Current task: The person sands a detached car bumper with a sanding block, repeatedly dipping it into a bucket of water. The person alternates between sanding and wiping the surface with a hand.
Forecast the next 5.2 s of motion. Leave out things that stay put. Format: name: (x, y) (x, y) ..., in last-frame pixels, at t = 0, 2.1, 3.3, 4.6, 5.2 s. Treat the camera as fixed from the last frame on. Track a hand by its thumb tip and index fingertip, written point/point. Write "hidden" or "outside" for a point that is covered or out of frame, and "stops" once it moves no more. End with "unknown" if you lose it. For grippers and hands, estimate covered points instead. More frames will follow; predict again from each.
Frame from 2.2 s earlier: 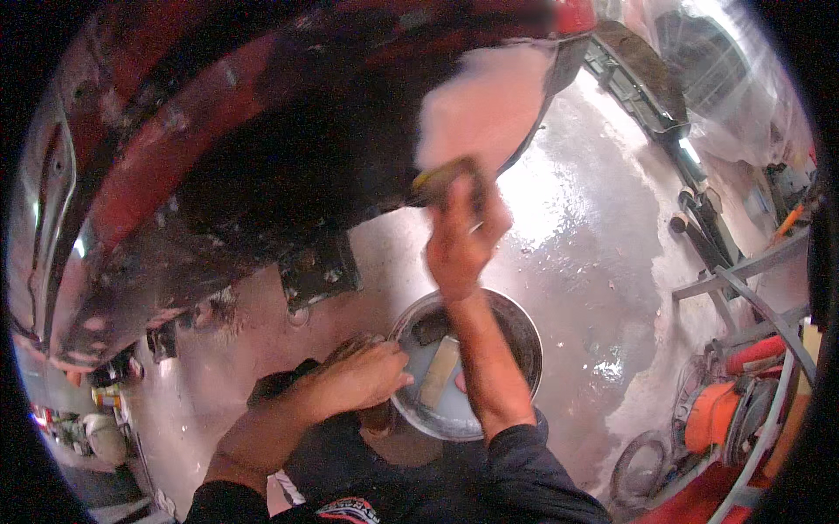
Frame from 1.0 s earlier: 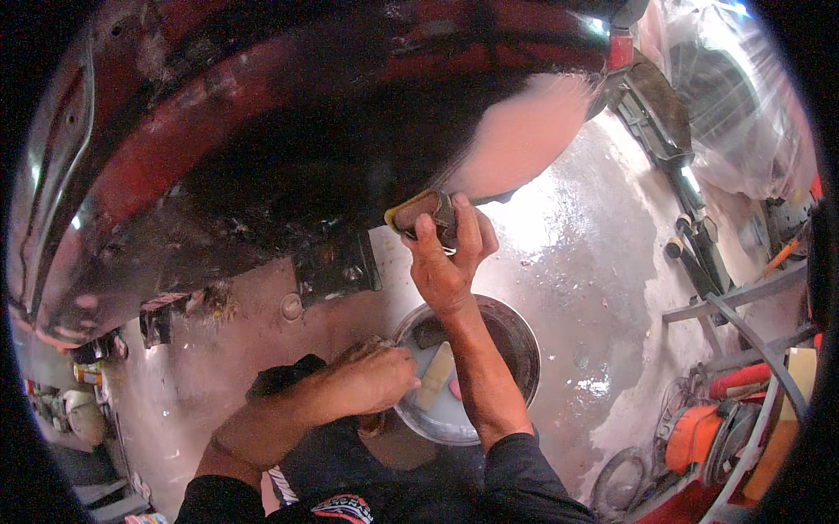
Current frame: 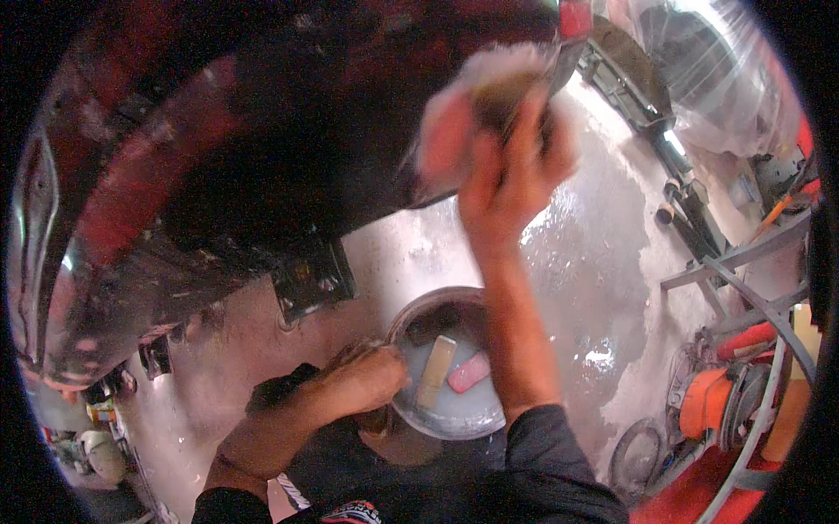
black sanding block: (509, 105) (571, 104) (578, 62) (497, 129) (536, 242)
yellow-backed sandpaper sheet: (505, 94) (559, 105) (575, 50) (494, 120) (536, 242)
left hand: (404, 383)/(392, 375) (443, 361)/(443, 352) (402, 377)/(396, 372) (408, 374)/(393, 372) (394, 301)/(418, 229)
right hand: (486, 131)/(531, 88) (581, 57)/(628, 31) (548, 81)/(604, 45) (476, 149)/(515, 117) (551, 229)/(566, 209)

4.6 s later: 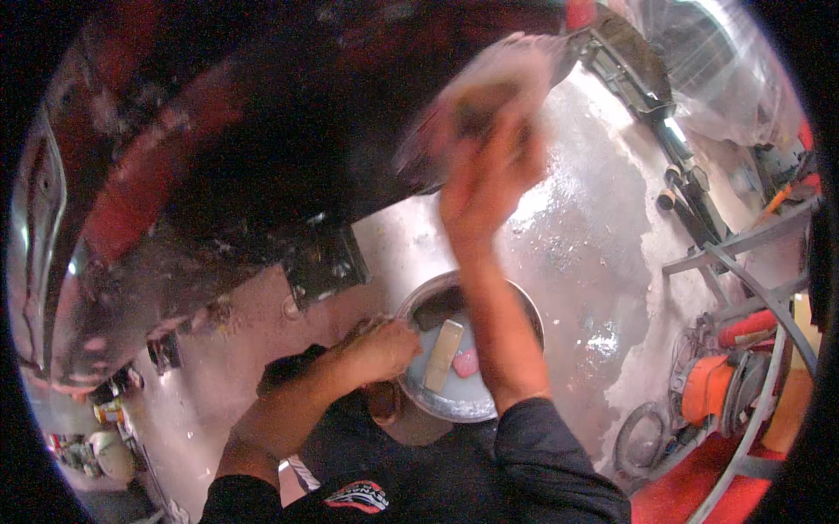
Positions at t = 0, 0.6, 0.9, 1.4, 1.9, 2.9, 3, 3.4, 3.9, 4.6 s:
black sanding block: (488, 111) (531, 221) (496, 278) (495, 288) (481, 289) (482, 288) (481, 289) stops
yellow-backed sandpaper sheet: (485, 102) (531, 221) (496, 278) (495, 288) (484, 290) (473, 284) (473, 285) (470, 282) (449, 291) (458, 294)
left hand: (411, 358)/(395, 356) (394, 283)/(415, 211) (444, 131)/(502, 28) (427, 209)/(479, 155) (486, 288)/(477, 272) (481, 279)/(477, 268) (482, 278)/(477, 265) (478, 276)/(473, 263) (453, 263)/(449, 230) (470, 278)/(465, 248)
right hand: (468, 132)/(505, 99) (545, 208)/(559, 188) (501, 271)/(517, 251) (499, 279)/(514, 258) (487, 278)/(500, 256) (480, 290)/(485, 256) (475, 295)/(484, 256) (472, 296)/(474, 260) (493, 289)/(474, 267) (490, 290)/(473, 271)

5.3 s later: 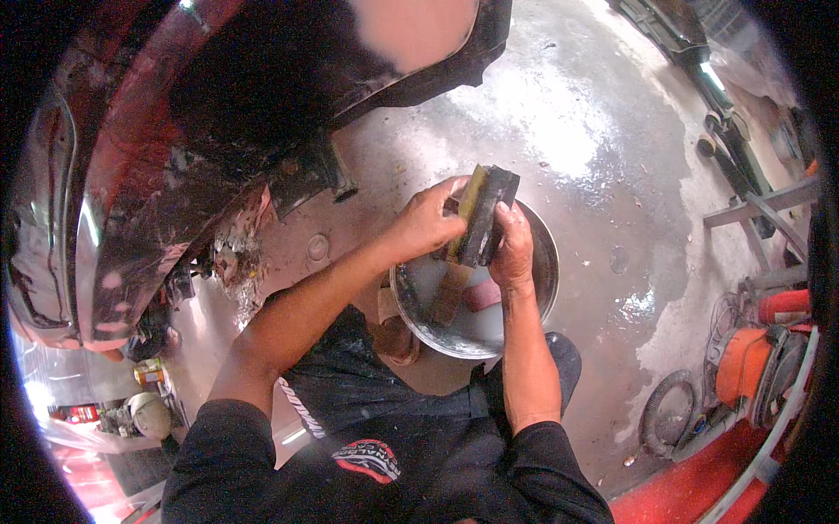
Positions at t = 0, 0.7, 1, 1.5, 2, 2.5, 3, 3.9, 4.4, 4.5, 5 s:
black sanding block: (490, 215) (490, 208) (494, 208) (497, 208) (472, 213) (468, 235) (497, 231) (493, 245) (502, 245) (516, 253) (515, 241)
yellow-backed sandpaper sheet: (468, 212) (453, 201) (449, 197) (451, 196) (423, 176) (446, 188) (470, 183) (491, 219) (498, 217) (515, 227) (516, 206)
left hand: (466, 221)/(473, 180) (454, 181)/(466, 181) (444, 169)/(461, 170) (446, 171)/(459, 171) (404, 169)/(403, 175) (452, 193)/(443, 192) (462, 200)/(460, 188) (490, 230)/(486, 197) (481, 217)/(490, 186) (488, 219)/(505, 178) (509, 221)/(505, 210)
right hand: (503, 206)/(488, 190) (491, 200)/(487, 188) (510, 199)/(496, 185) (514, 199)/(498, 186) (484, 203)/(488, 189) (459, 230)/(458, 210) (494, 198)/(491, 191) (496, 218)/(495, 206) (511, 225)/(512, 220) (531, 230)/(530, 225) (545, 206)/(525, 208)

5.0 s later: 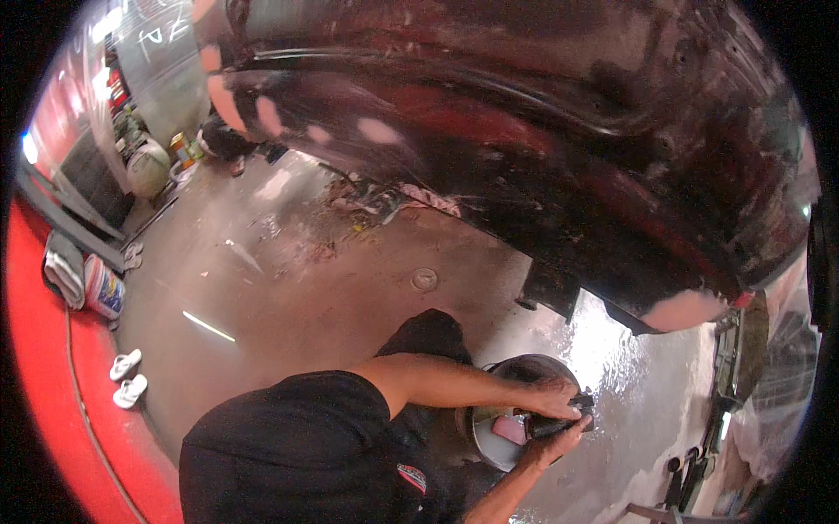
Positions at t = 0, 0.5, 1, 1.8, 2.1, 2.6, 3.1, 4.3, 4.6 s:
black sanding block: (553, 419) (532, 424) (526, 421) (535, 441) (523, 440) (550, 443) (548, 423) (575, 395) (584, 401)
yellow-backed sandpaper sheet: (577, 403) (592, 365) (584, 373) (571, 397) (583, 369) (569, 397) (576, 371) (578, 384) (585, 399)
yellow sandpaper piece: hidden hidden hidden (533, 411) (543, 405) (543, 409) hidden (496, 419) (496, 419)
left hand: (568, 408)/(567, 399) (581, 370)/(594, 362) (589, 366)/(589, 358) (585, 383)/(589, 386) (589, 351)/(594, 352) (581, 367)/(575, 376) (583, 355)/(575, 361) (566, 380)/(565, 377) (580, 402)/(581, 402)
right hand: (589, 417)/(574, 408) (568, 410)/(553, 409) (562, 406)/(557, 408) (577, 424)/(572, 412) (566, 422)/(564, 410) (589, 424)/(588, 413) (582, 412)/(575, 404) (578, 394)/(606, 392) (602, 395)/(612, 398)

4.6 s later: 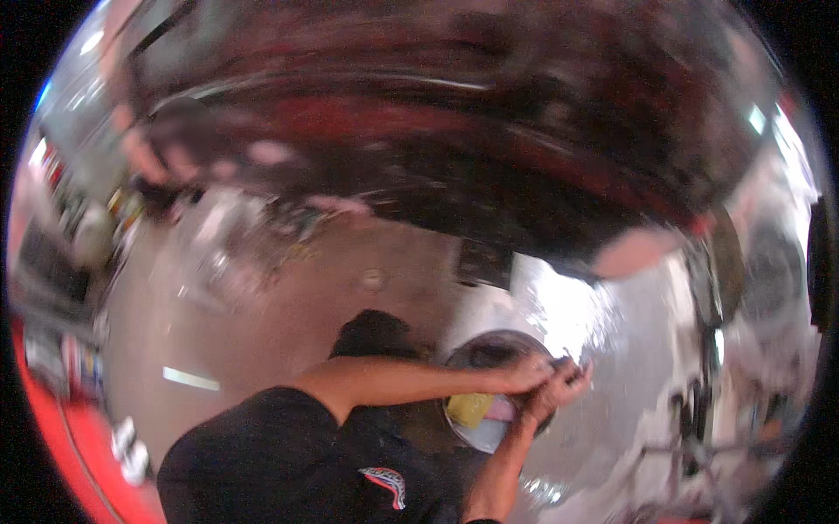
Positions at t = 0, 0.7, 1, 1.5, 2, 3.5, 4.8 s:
black sanding block: (556, 371) (560, 366) (553, 356) (523, 375) (516, 386) (594, 306) (612, 273)
yellow-backed sandpaper sheet: (556, 368) (564, 361) (555, 351) (524, 371) (516, 383) (597, 296) (616, 264)
left hand: (551, 373)/(553, 373) (561, 372)/(553, 362) (555, 359)/(548, 352) (529, 373)/(525, 367) (491, 401)/(483, 396) (578, 223)/(628, 197) (619, 186)/(658, 161)
right hand: (573, 361)/(586, 361) (581, 362)/(588, 353) (570, 354)/(571, 355) (517, 371)/(544, 357) (514, 384)/(528, 378) (575, 310)/(603, 299) (588, 273)/(618, 268)

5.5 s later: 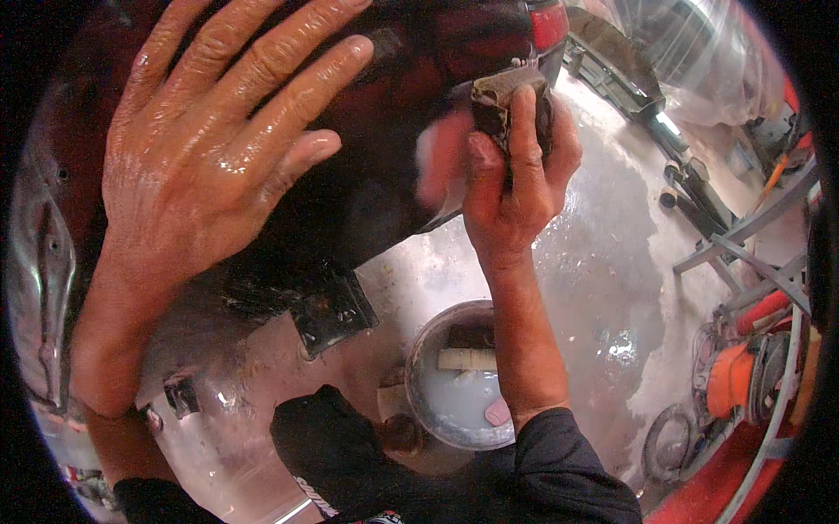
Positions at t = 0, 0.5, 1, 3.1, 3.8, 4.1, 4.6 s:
black sanding block: (509, 111) (522, 98) (532, 120) (489, 188) (453, 213) (518, 91) (488, 99)
yellow-backed sandpaper sheet: (506, 92) (521, 78) (535, 102) (493, 175) (447, 202) (518, 69) (485, 83)
left hand: (332, 133)/(353, 39) (312, 113)/(329, 32) (296, 94)/(323, 22) unknown
right hand: (477, 142)/(513, 98) (476, 130)/(514, 88) (496, 147)/(533, 115) (474, 198)/(509, 169) (442, 213)/(448, 193) (489, 116)/(520, 74) (448, 143)/(472, 95)

